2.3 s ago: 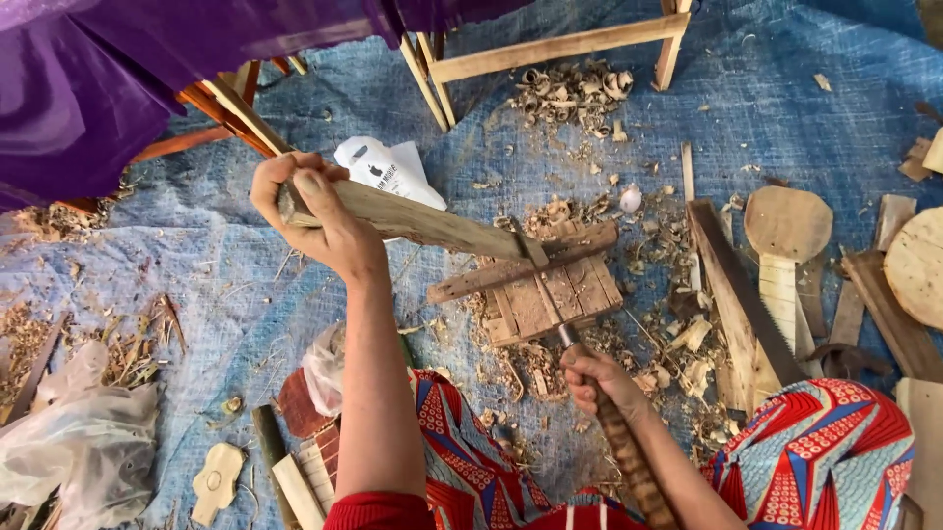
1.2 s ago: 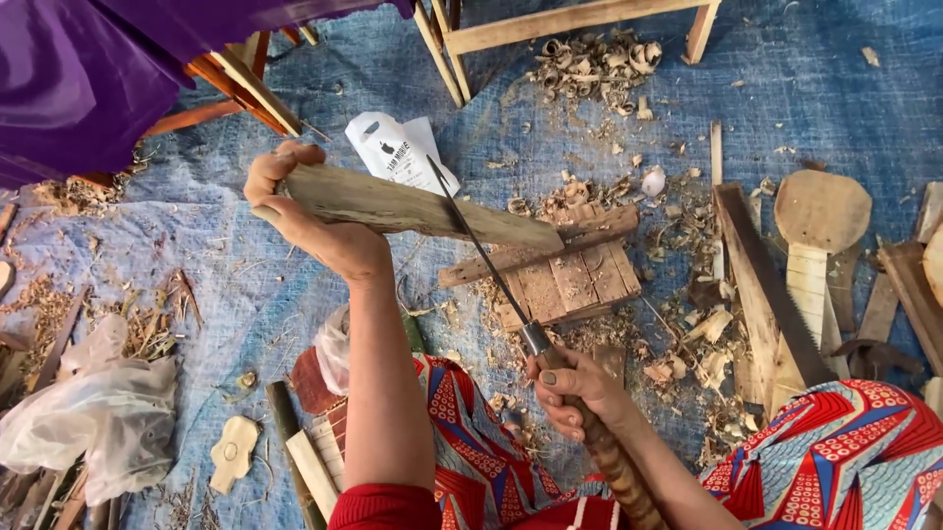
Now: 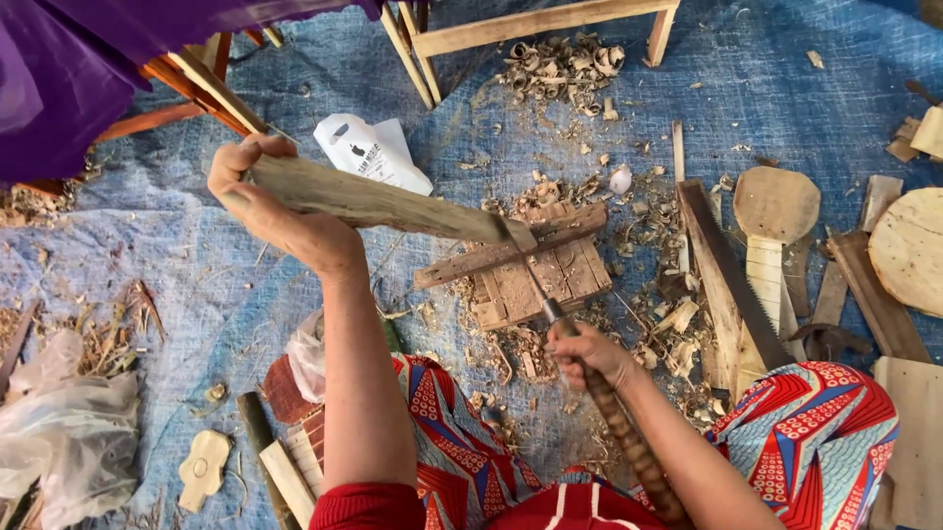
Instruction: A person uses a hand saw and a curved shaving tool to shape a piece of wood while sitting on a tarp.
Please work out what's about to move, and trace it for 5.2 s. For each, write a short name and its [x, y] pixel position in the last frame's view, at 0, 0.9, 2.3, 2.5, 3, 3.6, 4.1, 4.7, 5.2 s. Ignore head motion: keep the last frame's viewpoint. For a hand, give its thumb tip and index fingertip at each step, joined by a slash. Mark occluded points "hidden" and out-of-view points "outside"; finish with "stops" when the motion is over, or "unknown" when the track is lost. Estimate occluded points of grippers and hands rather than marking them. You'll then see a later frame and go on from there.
long tapered wooden plank: [383, 205] [373, 204] [378, 205] [379, 210] [378, 209] [375, 215] [383, 228] [384, 217] [372, 228]
curved billhook knife with wooden handle: [566, 331] [576, 332] [561, 337] [576, 343] [555, 343] [565, 340] [566, 349] [565, 344] [559, 355]
left hand: [227, 206]/[261, 154] [279, 162]/[258, 141] [273, 161]/[252, 144] [271, 165]/[249, 144] [268, 165]/[254, 144] [267, 168]/[242, 151] [267, 176]/[245, 161] [254, 175]/[236, 158] [261, 175]/[242, 162]
right hand: [552, 353]/[553, 349] [555, 338]/[564, 330] [546, 347]/[556, 346] [558, 343]/[567, 342] [535, 351]/[547, 354] [547, 349]/[557, 346] [549, 358]/[559, 355] [552, 353]/[559, 352] [546, 360]/[555, 359]

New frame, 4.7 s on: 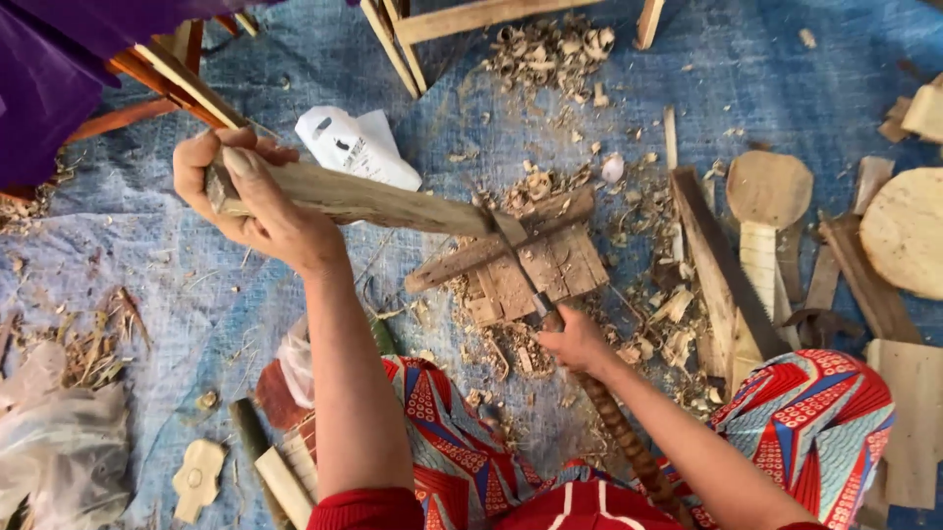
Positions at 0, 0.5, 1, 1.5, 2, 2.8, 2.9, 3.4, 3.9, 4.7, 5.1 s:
long tapered wooden plank: [368, 200] [356, 213] [360, 204] [362, 196] [369, 205] [380, 206] [379, 210] [372, 207] [384, 221] [377, 215] [379, 208]
left hand: [226, 158]/[205, 140] [234, 159]/[213, 145] [230, 161]/[207, 149] [239, 153]/[211, 140] [239, 150]/[213, 135] [265, 173]/[236, 154] [260, 172]/[232, 151] [243, 175]/[215, 156] [276, 189]/[244, 162] [251, 184]/[221, 161] [254, 178]/[220, 159]

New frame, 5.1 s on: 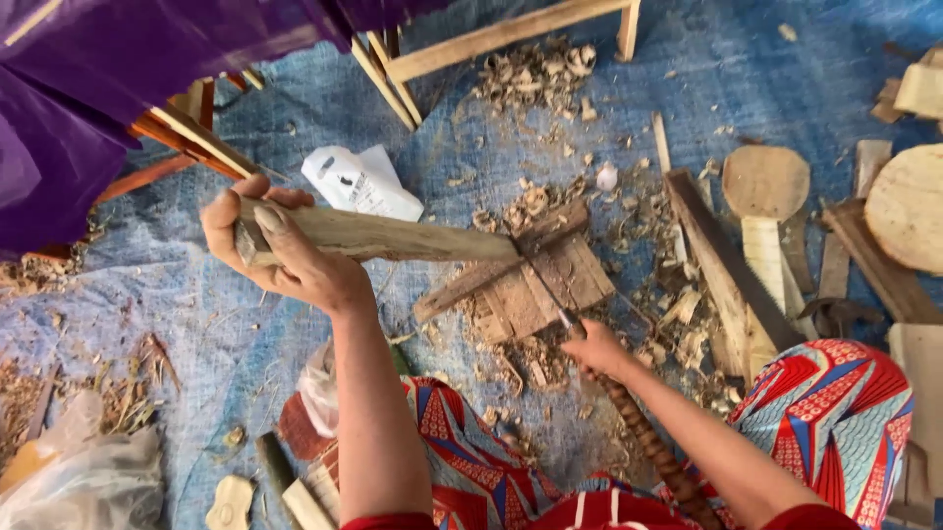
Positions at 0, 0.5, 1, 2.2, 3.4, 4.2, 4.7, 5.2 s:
long tapered wooden plank: [376, 237] [334, 226] [354, 257] [516, 163] [487, 198] [440, 235] [444, 228] [380, 215]
curved billhook knife with wooden handle: [579, 336] [598, 325] [564, 349] [564, 349] [564, 349] [564, 349] [564, 349] [626, 341]
left hand: [254, 220]/[222, 205] [290, 201]/[279, 180] [208, 247]/[244, 215] [444, 201]/[449, 179] [340, 177]/[360, 141] [305, 195]/[365, 146] [357, 195]/[383, 175] [379, 206]/[386, 191]
right hand: [566, 350]/[571, 348] [593, 341]/[607, 329] [675, 304]/[676, 265] [829, 252]/[760, 248] [714, 312]/[659, 300] [603, 397]/[603, 338] [602, 390]/[594, 355] [632, 378]/[630, 360]

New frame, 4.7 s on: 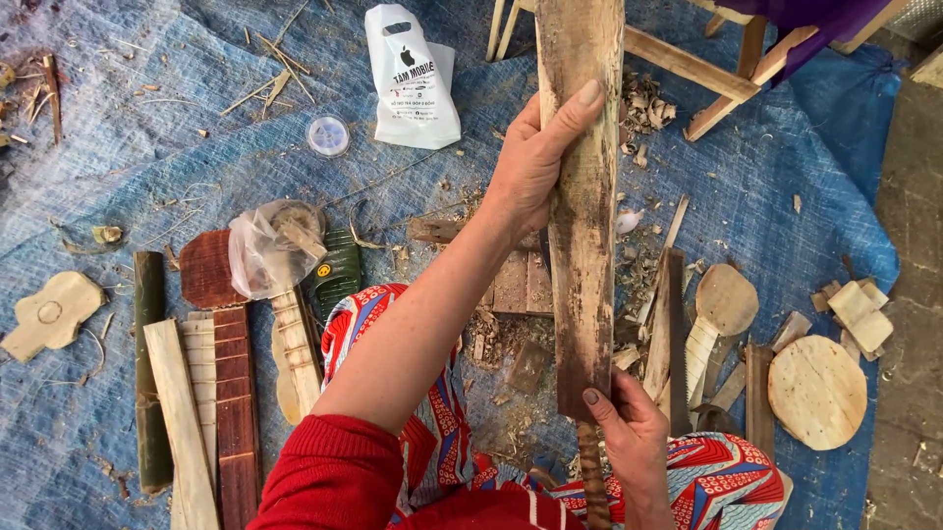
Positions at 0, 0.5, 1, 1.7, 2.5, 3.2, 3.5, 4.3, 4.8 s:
long tapered wooden plank: [584, 184] [577, 133] [608, 104] [571, 134] [575, 123] [577, 126] [574, 119] [580, 105] [571, 111]
curved billhook knife with wooden handle: [591, 464] [581, 369] [656, 386] [575, 362] [568, 359] [576, 368] [573, 365] [574, 364] [578, 358]
left hand: [590, 100]/[598, 100] [595, 125]/[591, 115] [623, 157]/[609, 144] [581, 145]/[565, 98] [586, 139]/[572, 92] [591, 146]/[579, 108] [587, 137]/[578, 100] [591, 130]/[583, 94] [582, 121]/[572, 84]
right hand: [591, 398]/[594, 366] [571, 401]/[572, 386] [663, 433]/[620, 412] [571, 406]/[553, 394] [571, 408]/[548, 397] [581, 415]/[557, 403] [576, 412]/[554, 399] stops

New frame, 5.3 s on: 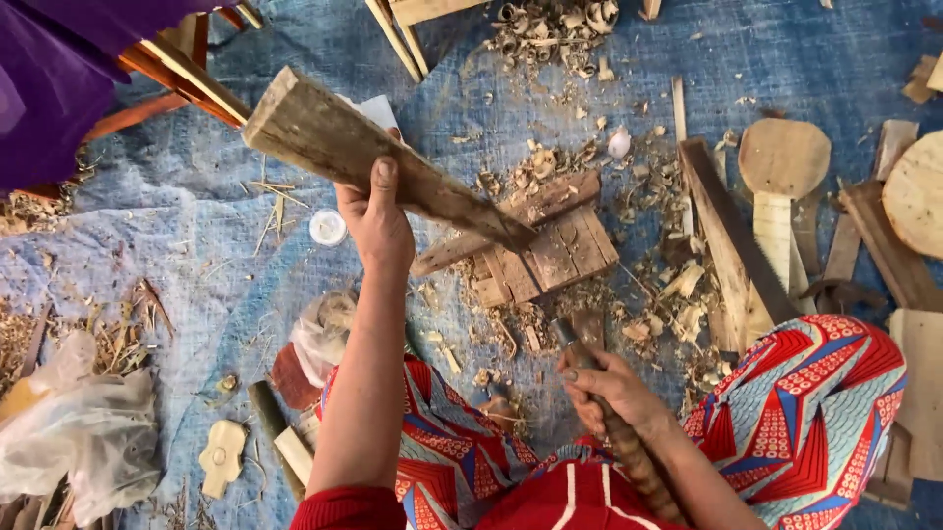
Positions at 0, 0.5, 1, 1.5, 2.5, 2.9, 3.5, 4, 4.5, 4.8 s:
long tapered wooden plank: [376, 162] [371, 157] [362, 189] [380, 199] [352, 172] [365, 177] [346, 271] [435, 220] [414, 301] [421, 291]
curved billhook knife with wooden handle: [570, 342] [579, 328] [626, 312] [620, 310] [626, 313] [671, 309] [789, 318] [701, 332] [626, 323] [617, 324]
left hand: [386, 164]/[367, 142] [392, 160]/[385, 158] [347, 178]/[348, 157] [341, 180]/[354, 158] [354, 180]/[354, 161] [357, 186]/[370, 163] [398, 222]/[373, 163] [457, 177]/[455, 159] [486, 219]/[490, 238] [495, 223]/[492, 235]
right hand: [572, 381]/[559, 373] [580, 362]/[574, 358] [635, 359]/[616, 346] [630, 354]/[615, 344] [632, 356]/[619, 345] [673, 352]/[657, 342] [794, 322]/[753, 297] [671, 314]/[672, 290] [586, 309]/[588, 263] [587, 313]/[596, 241]

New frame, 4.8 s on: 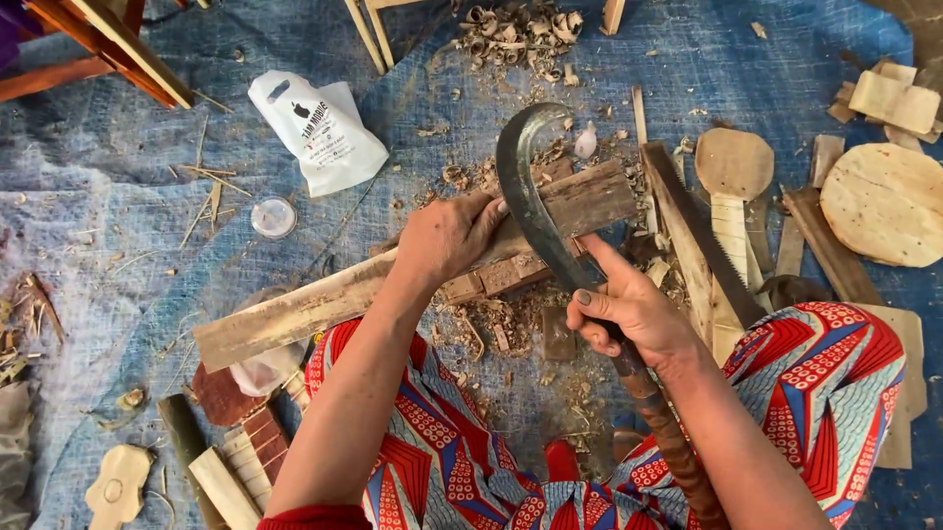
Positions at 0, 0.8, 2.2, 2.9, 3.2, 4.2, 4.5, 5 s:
long tapered wooden plank: [413, 268] [399, 275] [406, 281] [387, 289] [386, 288] [396, 286] [359, 295] [375, 293]
curved billhook knife with wooden handle: [601, 312] [594, 309] [559, 336] [565, 327] [585, 313] [575, 331] [655, 300] [565, 328]
left hand: [500, 202]/[488, 221] [477, 212]/[464, 234] [472, 226]/[455, 247] [459, 224]/[446, 253] [459, 223]/[449, 250] [462, 218]/[454, 249] [425, 219]/[417, 260] [450, 222]/[446, 245]
right hand: [577, 297]/[582, 237] [569, 293]/[563, 247] [536, 312]/[535, 258] [545, 310]/[535, 259] [564, 296]/[550, 266] [565, 306]/[566, 248] [644, 271]/[652, 210] [547, 311]/[589, 224]

